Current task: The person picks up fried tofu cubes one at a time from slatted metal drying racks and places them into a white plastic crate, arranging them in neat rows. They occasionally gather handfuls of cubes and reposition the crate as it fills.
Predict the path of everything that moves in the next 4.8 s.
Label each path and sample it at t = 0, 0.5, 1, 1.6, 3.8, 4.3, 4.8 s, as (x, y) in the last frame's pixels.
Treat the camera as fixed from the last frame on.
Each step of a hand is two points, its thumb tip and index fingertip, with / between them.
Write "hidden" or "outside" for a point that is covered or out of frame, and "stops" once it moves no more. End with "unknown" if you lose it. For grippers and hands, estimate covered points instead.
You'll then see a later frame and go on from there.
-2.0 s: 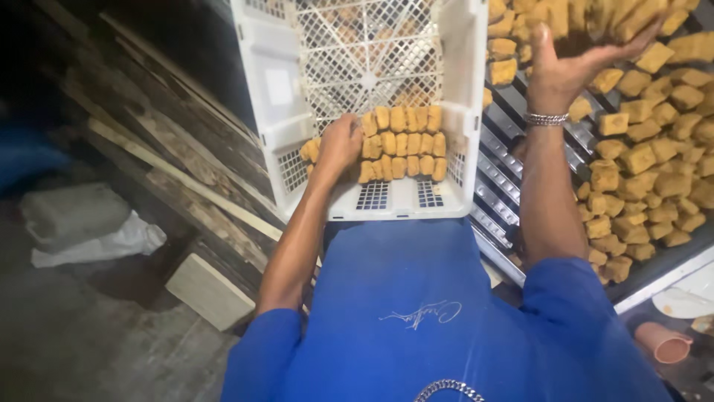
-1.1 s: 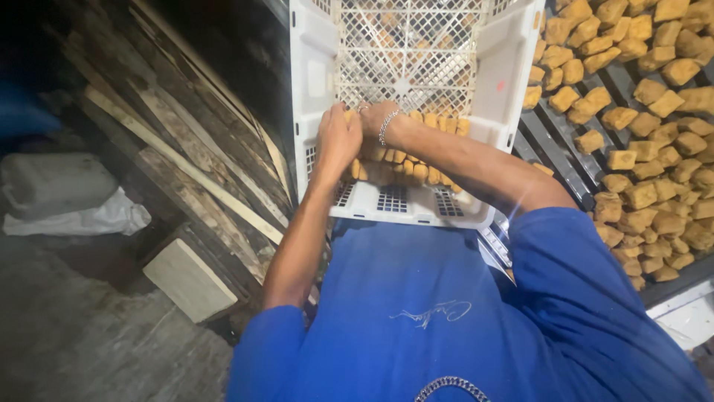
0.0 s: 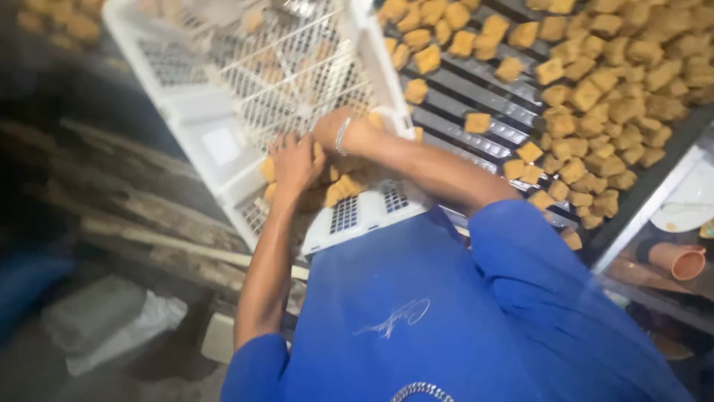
white plastic crate: (279, 112) (279, 112) (291, 104) (286, 103) (291, 107) (273, 96) (273, 96)
handful of fried tofu cubes: hidden (481, 121) (416, 133) (426, 71) outside (332, 110) (332, 112)
left hand: (321, 148)/(311, 131) (319, 142)/(303, 122) (224, 152)/(196, 135) (224, 160)/(197, 144) (241, 149)/(222, 136) (316, 87)/(322, 98) (316, 119)/(304, 106)
right hand: (321, 141)/(325, 138) (478, 127)/(470, 112) (412, 145)/(407, 129) (408, 100)/(411, 77) outside (326, 108)/(342, 98) (335, 85)/(320, 64)

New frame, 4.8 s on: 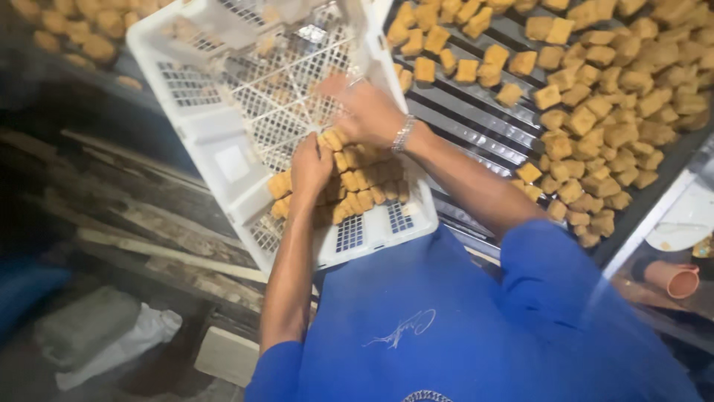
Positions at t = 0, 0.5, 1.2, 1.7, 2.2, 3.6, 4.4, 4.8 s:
handful of fried tofu cubes: hidden (510, 93) (501, 48) (471, 69) (457, 48) (427, 50) (269, 117) (282, 159)
left hand: (327, 141)/(315, 128) (323, 154)/(304, 137) (315, 163)/(295, 147) (317, 163)/(297, 147) (322, 159)/(301, 143) (323, 151)/(306, 135) (238, 132)/(233, 118) (263, 113)/(276, 128)
right hand: (348, 110)/(335, 90) (490, 99)/(507, 82) (487, 70)/(495, 49) (449, 81)/(475, 54) (425, 64)/(473, 30) (404, 60)/(450, 26) (306, 125)/(275, 96) (286, 147)/(293, 143)

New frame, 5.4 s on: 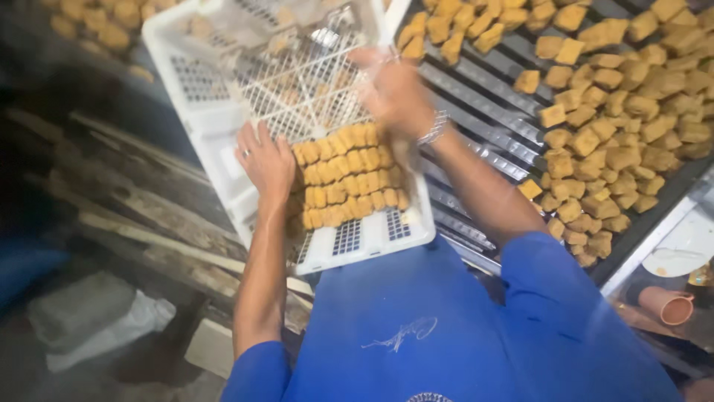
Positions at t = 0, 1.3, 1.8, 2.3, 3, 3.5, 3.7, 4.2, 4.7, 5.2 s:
white plastic crate: (292, 117) (296, 124) (313, 130) (289, 133) (275, 126) (274, 125) (273, 125) (274, 125) (280, 133) (306, 135)
handful of fried tofu cubes: hidden hidden hidden hidden (526, 156) (507, 151) (479, 166) (488, 135) (471, 124) (441, 132)
left hand: (285, 141)/(264, 127) (220, 200)/(197, 193) (231, 185)/(209, 180) (216, 183)/(195, 179) (211, 188)/(197, 183) (212, 190)/(198, 182) (210, 191)/(197, 185) (213, 189)/(197, 184) (219, 188)/(202, 181) (232, 185)/(215, 178)
right hand: (368, 91)/(361, 68) (396, 90)/(416, 61) (382, 139)/(385, 111) (403, 157)/(400, 142) (516, 156)/(538, 146) (493, 166)/(501, 157) (470, 183)/(474, 165) (474, 153)/(484, 126) (450, 133)/(478, 109) (428, 150)/(436, 121)

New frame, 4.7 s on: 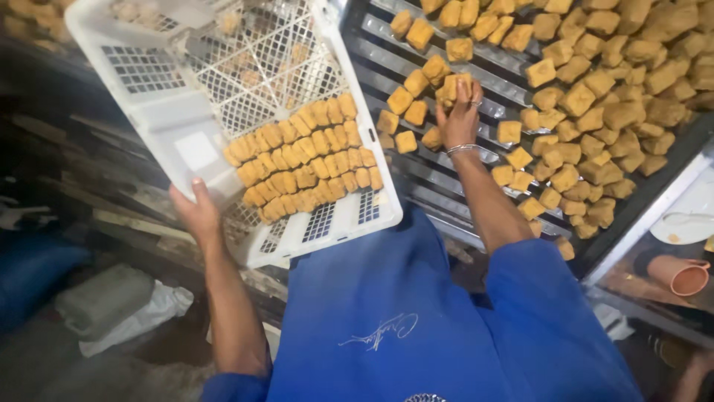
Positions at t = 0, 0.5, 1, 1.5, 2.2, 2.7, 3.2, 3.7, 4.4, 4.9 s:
white plastic crate: (245, 117) (273, 117) (247, 111) stops
handful of fried tofu cubes: (453, 89) (419, 103) (315, 38) (316, 86) (310, 90) stops
handful of fried tofu cubes: hidden hidden hidden hidden (435, 140) (404, 136) (395, 108) (398, 71) (444, 56) (428, 39)
left hand: (194, 180)/(178, 174) (207, 175)/(191, 169) (217, 112)/(206, 96) (291, 92)/(291, 74) (296, 103)/(269, 82) (288, 108)/(266, 86) (286, 112)/(266, 95) (288, 115)/(267, 95) (289, 115)/(268, 96) (280, 110)/(265, 82)
right hand: (434, 101)/(459, 71) (411, 122)/(413, 90) (342, 66)/(330, 57) (323, 88)/(307, 76) (431, 146)/(435, 124) (402, 148)/(397, 128) (391, 124)/(391, 100) (389, 93)/(391, 60) (427, 74)/(439, 45) (421, 74)/(417, 34)

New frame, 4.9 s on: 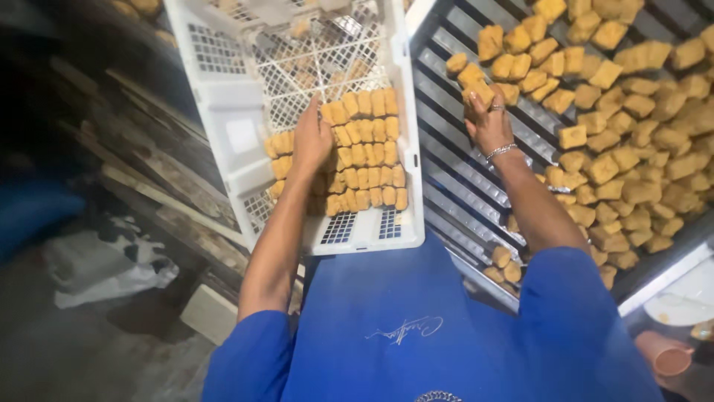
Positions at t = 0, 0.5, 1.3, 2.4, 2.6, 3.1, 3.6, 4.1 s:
white plastic crate: (307, 112) (307, 112) (307, 112) (302, 91) (299, 90) (295, 91) stops
handful of fried tofu cubes: (475, 85) (329, 47) (303, 119) (283, 122) stops
handful of fried tofu cubes: hidden hidden hidden (580, 170) (606, 167) (590, 166) (565, 150) (570, 134)
left hand: (324, 117)/(316, 89) (251, 77)/(248, 63) (293, 111)/(293, 111) (204, 115)/(182, 91) (205, 114)/(180, 91) (204, 113)/(175, 89) stops
right hand: (460, 113)/(467, 79) (339, 49)/(343, 37) (301, 117)/(299, 110) (566, 170)/(585, 166) (586, 183)/(603, 175) (571, 176)/(589, 164) (548, 169)/(572, 149) (546, 139)/(582, 121)

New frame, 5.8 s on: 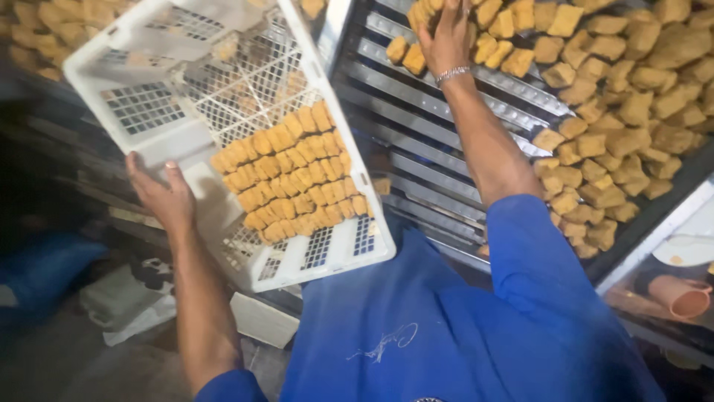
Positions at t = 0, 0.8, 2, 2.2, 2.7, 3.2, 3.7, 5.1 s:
white plastic crate: (236, 136) (252, 139) stops
handful of fried tofu cubes: (430, 13) outside (286, 95) (285, 94) (283, 87) (288, 95) (287, 80) (287, 80)
left hand: (171, 166)/(131, 153) (185, 148)/(149, 135) (268, 102)/(263, 84) (274, 99)/(266, 88) (266, 87)/(258, 80) (267, 84)/(258, 80) (277, 92)/(250, 80) (272, 88)/(239, 75)
right hand: (414, 18)/outside outside (303, 84)/(300, 73) (308, 90)/(307, 82) (307, 84)/(308, 75) (256, 70)/(247, 50) (378, 27)/outside (523, 43)/(543, 33)

